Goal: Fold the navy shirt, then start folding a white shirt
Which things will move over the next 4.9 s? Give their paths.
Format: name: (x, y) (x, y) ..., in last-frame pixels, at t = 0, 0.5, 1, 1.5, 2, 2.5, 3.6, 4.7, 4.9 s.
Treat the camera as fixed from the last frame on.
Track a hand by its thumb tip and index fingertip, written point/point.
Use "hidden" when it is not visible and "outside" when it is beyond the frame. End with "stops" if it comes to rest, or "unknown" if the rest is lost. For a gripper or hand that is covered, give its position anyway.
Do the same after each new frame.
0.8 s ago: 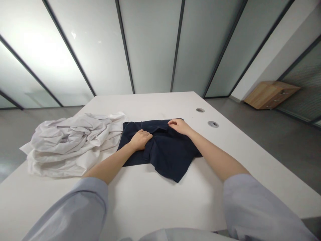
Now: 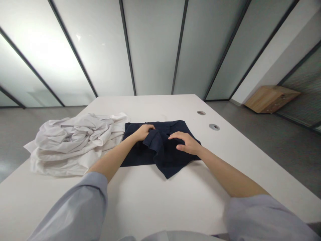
navy shirt: (160, 145) (164, 140) (161, 142) (158, 141) (160, 140) (158, 141) (157, 142) (159, 136) (158, 138)
left hand: (153, 133)/(155, 133) (158, 123)/(154, 122) (140, 124)/(137, 123) (133, 122)/(134, 123) (147, 124)/(145, 119) (150, 133)/(141, 125) (150, 134)/(144, 125) (160, 138)/(157, 133) (141, 125)/(136, 124)
right hand: (174, 149)/(167, 139) (188, 127)/(186, 131) (179, 128)/(181, 122) (182, 127)/(182, 125) (176, 125)/(176, 120) (166, 129)/(171, 123) (162, 128)/(165, 123) (167, 130)/(166, 128) (175, 128)/(173, 125)

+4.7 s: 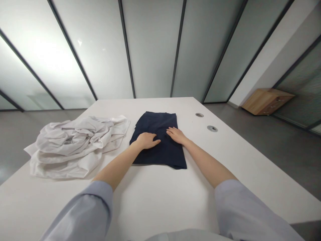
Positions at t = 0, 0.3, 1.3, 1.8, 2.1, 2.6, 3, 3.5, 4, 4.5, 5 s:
navy shirt: (159, 139) (158, 140) (160, 141) (161, 142) (161, 142) (161, 142) (161, 141) (160, 122) (159, 129) stops
left hand: (160, 140)/(157, 135) (141, 128)/(136, 126) (141, 127)/(140, 121) (139, 129)/(143, 123) (139, 128)/(142, 127) (144, 136)/(143, 126) (143, 131)/(142, 127) (143, 109)/(141, 106) (141, 140)/(145, 134) (141, 135)/(140, 134) (140, 134)/(141, 132)
right hand: (167, 132)/(166, 130) (175, 130)/(172, 127) (178, 130)/(173, 126) (177, 131)/(173, 127) (177, 131)/(173, 127) (178, 133)/(173, 127) (181, 126)/(177, 125) (184, 106)/(182, 106) (180, 139)/(176, 137) (177, 138)/(173, 133) (178, 133)/(175, 134)

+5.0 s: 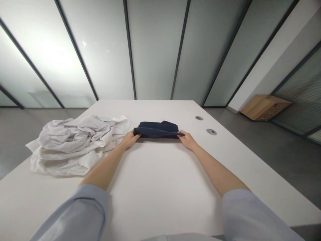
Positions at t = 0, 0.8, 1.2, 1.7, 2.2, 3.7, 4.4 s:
navy shirt: (157, 131) (155, 135) (155, 136) (186, 127) (215, 127) (218, 130) (218, 130)
white shirt: (72, 133) (72, 133) (72, 133) (72, 133) (72, 133) (76, 135) (161, 137)
left hand: (140, 134)/(141, 133) (142, 133)/(141, 132) (139, 131)/(137, 125) (136, 132)/(135, 128) (138, 135)/(138, 132) (97, 126)/(89, 121) (152, 119)/(150, 116)
right hand: (178, 135)/(175, 136) (169, 138)/(168, 132) (162, 144)/(161, 138) (184, 135)/(183, 129) (210, 130)/(210, 126) (170, 139)/(169, 135) (181, 131)/(179, 129)

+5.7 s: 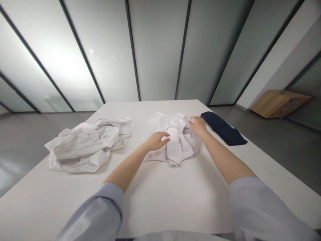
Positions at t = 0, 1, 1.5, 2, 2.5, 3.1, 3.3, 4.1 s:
white shirt: (174, 139) (165, 137) (171, 149) (167, 146) (168, 148) (166, 162) stops
left hand: (169, 140)/(170, 138) (162, 139)/(162, 139) (160, 139)/(156, 131) (129, 118)/(134, 120) (152, 132)/(152, 128) (149, 137)/(145, 139) (153, 129)/(153, 124) (161, 137)/(155, 132)
right hand: (190, 122)/(189, 119) (164, 137)/(168, 136) (178, 136)/(178, 131) (192, 120)/(192, 124) (180, 125)/(179, 123) (175, 130)/(178, 132) (173, 130)/(174, 125) (168, 138)/(169, 133)

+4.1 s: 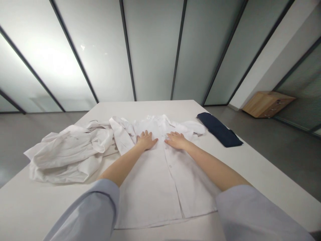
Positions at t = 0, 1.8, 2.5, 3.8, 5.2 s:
white shirt: (163, 165) (163, 161) (163, 162) (163, 161) (158, 149)
right hand: (165, 141)/(166, 135) (169, 125)/(164, 129) (180, 130)/(181, 128) (179, 129)/(178, 124) (172, 132)/(172, 130)

